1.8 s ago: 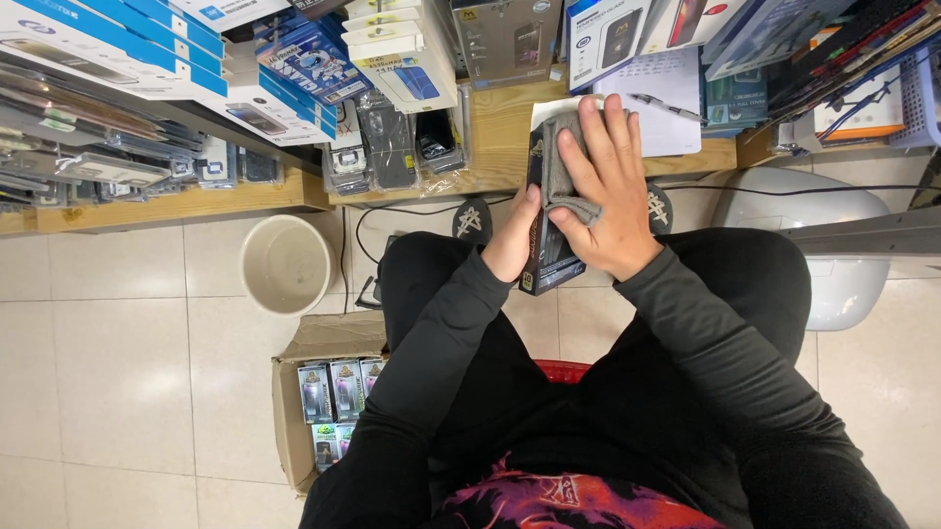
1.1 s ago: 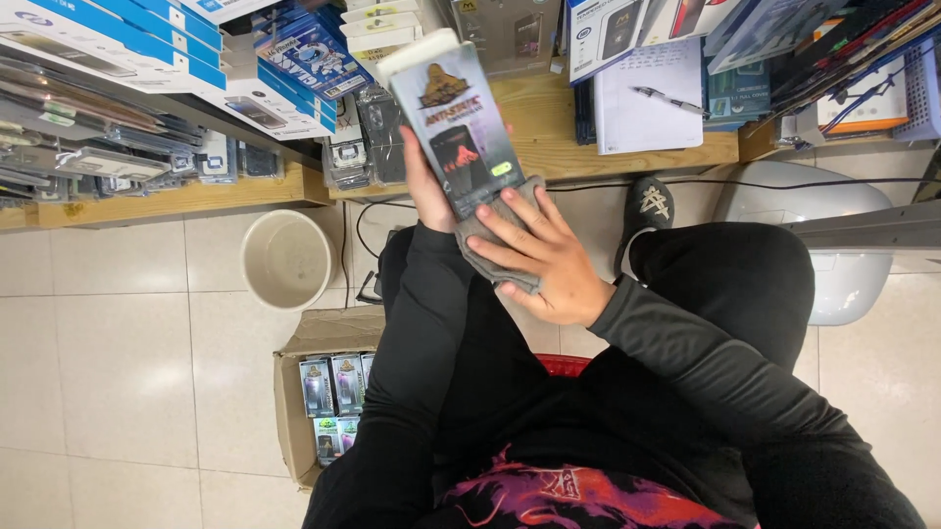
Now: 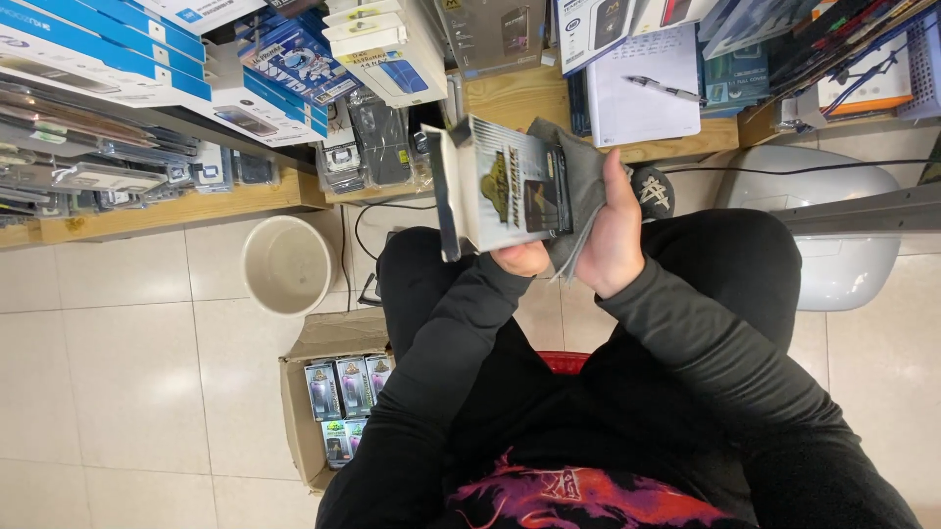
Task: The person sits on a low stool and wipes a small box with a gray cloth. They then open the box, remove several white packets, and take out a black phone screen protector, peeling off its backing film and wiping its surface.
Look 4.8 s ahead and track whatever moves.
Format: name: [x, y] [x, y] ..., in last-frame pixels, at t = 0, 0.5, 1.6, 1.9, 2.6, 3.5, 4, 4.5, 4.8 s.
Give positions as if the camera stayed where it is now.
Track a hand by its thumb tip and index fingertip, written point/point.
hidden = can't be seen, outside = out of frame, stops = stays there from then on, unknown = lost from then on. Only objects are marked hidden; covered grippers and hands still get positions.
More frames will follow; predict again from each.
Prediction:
gray cloth: [576, 191] [542, 248] [556, 217] [548, 236] [594, 132] outside outside stops
small anti-static screen protector box: [503, 185] [439, 157] [460, 161] [428, 161] [424, 145] [492, 143] [553, 182] [541, 145] [539, 147]
left hand: [502, 231]/[465, 156] [460, 199]/[407, 160] [476, 184]/[464, 158] [452, 174]/[420, 150] [409, 188]/[391, 162] [443, 151]/[490, 99] [544, 189]/[561, 131] [575, 169]/[481, 111] [558, 158]/[493, 140]
right hand: [613, 140]/[545, 127] [563, 203]/[530, 203] [585, 196]/[562, 164] [584, 211]/[553, 182] [643, 85]/[617, 86] outside [588, 147]/[587, 112] [566, 149]/[590, 146] [553, 155]/[580, 153]

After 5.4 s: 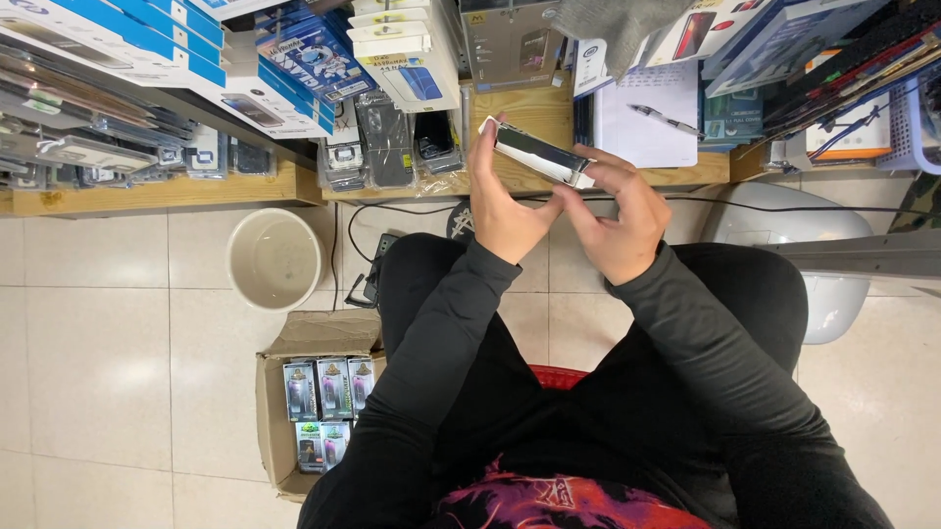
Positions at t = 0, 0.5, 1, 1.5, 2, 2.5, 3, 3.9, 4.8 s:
small anti-static screen protector box: [540, 156] [578, 130] [569, 117] [603, 117] [487, 95] [507, 151] [502, 161] [490, 140] [490, 140]
stack of white packets: hidden hidden hidden hidden [646, 111] [674, 93] [646, 110] [610, 170] [552, 130]
left hand: [562, 179]/[489, 123] [555, 156]/[485, 110] [527, 153]/[504, 132] [606, 130]/[588, 109] [438, 106]/[434, 101] [498, 174]/[484, 196] [500, 192]/[500, 195] [591, 185]/[633, 173] [542, 139]/[540, 109]
right hand: [556, 182]/[587, 173] [621, 131]/[651, 119] [652, 113]/[662, 107] [676, 114]/[640, 104] [697, 93]/[697, 89] [733, 86]/[729, 84] [700, 87]/[699, 87] [610, 131]/[632, 67] [565, 157]/[557, 155]

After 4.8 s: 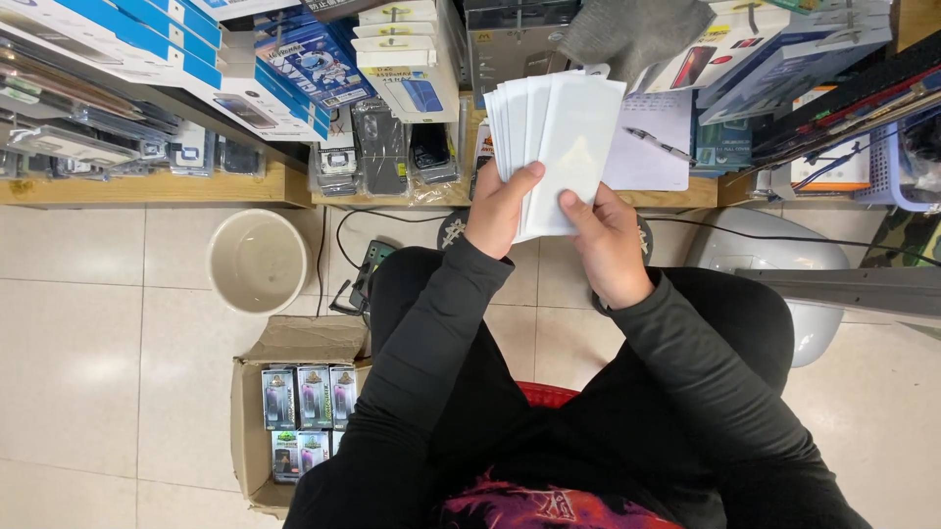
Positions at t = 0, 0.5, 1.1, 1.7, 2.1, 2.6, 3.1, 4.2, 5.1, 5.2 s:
small anti-static screen protector box: [482, 144] [482, 144] [482, 144] [482, 144] [482, 144] [482, 144] [482, 144] [482, 144] [502, 139] [500, 147]
stack of white packets: [556, 154] [558, 151] [561, 147] [582, 132] [541, 156] [517, 161] [552, 139] [541, 184] [539, 177] [539, 177]
left hand: [546, 163]/[544, 132] [549, 165]/[543, 139] [517, 151]/[530, 138] [525, 142]/[503, 107] [560, 168]/[515, 129] [562, 174]/[492, 119] [560, 159]/[513, 123] [524, 198]/[520, 199] [500, 186]/[508, 210] [489, 191]/[495, 215]
right hand: [568, 183]/[559, 179] [567, 181]/[553, 185] [576, 178]/[559, 180] [593, 176]/[580, 173] [548, 194]/[566, 163] [529, 209]/[548, 174] [559, 181]/[555, 180] [555, 196]/[574, 186] [527, 257]/[528, 242] [524, 261]/[525, 244]

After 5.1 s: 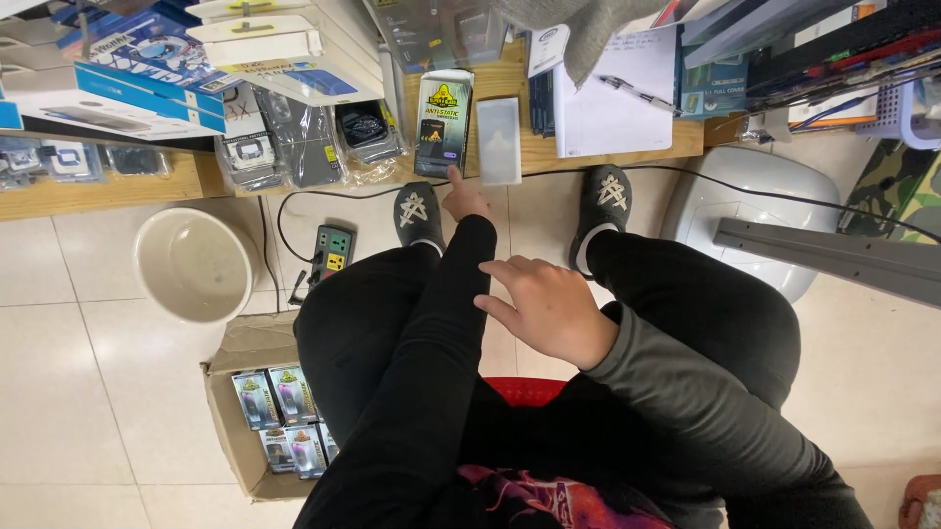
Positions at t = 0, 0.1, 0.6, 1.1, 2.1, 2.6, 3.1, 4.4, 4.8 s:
small anti-static screen protector box: [443, 125] [443, 128] [439, 135] [436, 143] stops
single white sleeve: hidden hidden hidden hidden [522, 178] [552, 205] [491, 267] [602, 376] [556, 379]
black screen protector: hidden hidden hidden hidden hidden hidden hidden [718, 187] [569, 292]
left hand: [452, 166]/[466, 189] [441, 170]/[453, 193] [445, 185]/[463, 191] [500, 185]/[503, 201] [513, 207]/[519, 203] [464, 213]/[506, 153] [388, 253]/[542, 255] [592, 346]/[670, 308] [528, 254]/[613, 262]
right hand: [485, 298]/[486, 272] [482, 303]/[482, 275] [491, 324]/[480, 288] [491, 320]/[482, 286] [556, 191]/[571, 173] [559, 235]/[540, 257] [501, 295]/[502, 310] [881, 123]/[794, 51] [650, 208]/[579, 180]

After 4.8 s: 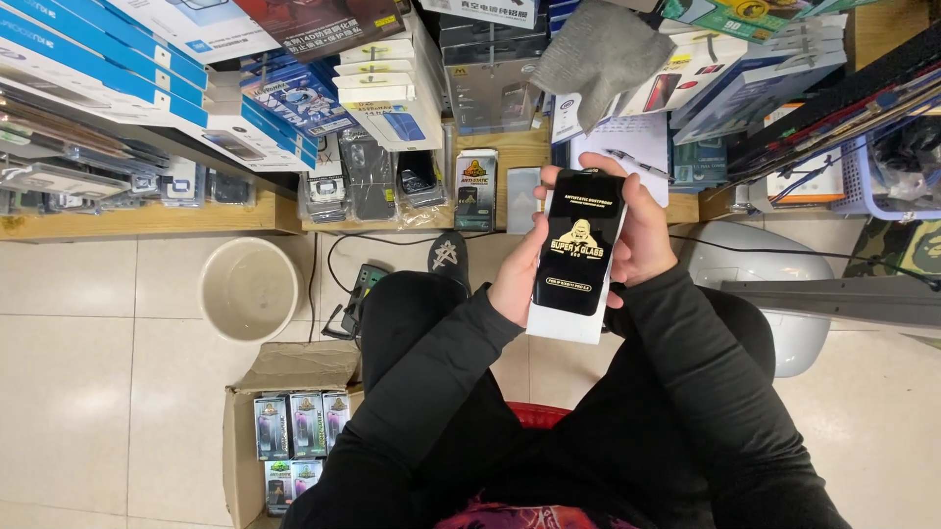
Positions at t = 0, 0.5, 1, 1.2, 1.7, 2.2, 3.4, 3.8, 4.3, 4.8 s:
single white sleeve: [566, 316] [542, 300] [542, 243] [533, 244] [477, 206] [537, 241] [532, 241] [535, 245] [517, 240] [539, 244]
black screen protector: [578, 241] [546, 240] [546, 237] [533, 226] [488, 203] [541, 236] [550, 246] [544, 238] [526, 226] [556, 250]
left hand: [548, 211]/[611, 221] [513, 188]/[581, 201] [516, 200]/[560, 197] [491, 188]/[534, 179] [449, 170]/[512, 163] [504, 200]/[547, 192] [537, 210]/[567, 192] [510, 208]/[530, 191] [493, 176]/[548, 177] [541, 212]/[583, 211]
right hand: [634, 171]/[585, 155] [633, 179]/[605, 136] [560, 241]/[550, 171] [538, 265]/[520, 201] [495, 333]/[468, 283] [555, 261]/[529, 199] [565, 255]/[539, 189] [557, 280]/[538, 199] [514, 304]/[485, 246] [569, 257]/[547, 186]

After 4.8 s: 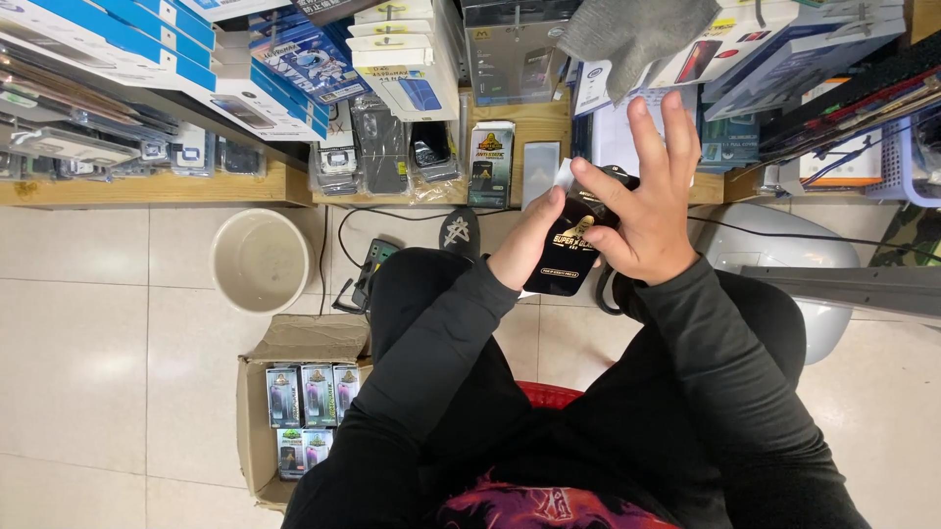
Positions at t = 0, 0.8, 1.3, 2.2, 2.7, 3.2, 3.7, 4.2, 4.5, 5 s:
single white sleeve: [560, 223] [552, 218] [542, 210] [480, 172] [486, 176] [480, 174] [491, 177] [507, 195] [549, 217] [557, 191]
black screen protector: [578, 231] [560, 214] [552, 201] [466, 153] [487, 158] [474, 156] [495, 163] [535, 184] [572, 217] [574, 198]
left hand: [564, 189]/[608, 189] [529, 176]/[589, 170] [515, 160]/[578, 166] [413, 128]/[472, 99] [429, 130]/[452, 82] [417, 133]/[440, 87] [443, 134]/[463, 91] [504, 160]/[527, 106] [574, 204]/[580, 131] [600, 207]/[574, 120]
right hand: [593, 238]/[574, 161] [610, 222]/[608, 134] [598, 218]/[594, 131] [546, 286]/[521, 216] [539, 283]/[511, 223] [553, 271]/[530, 204] [531, 298]/[503, 234] [553, 271]/[522, 215] [592, 247]/[562, 179] [633, 153]/[629, 162]

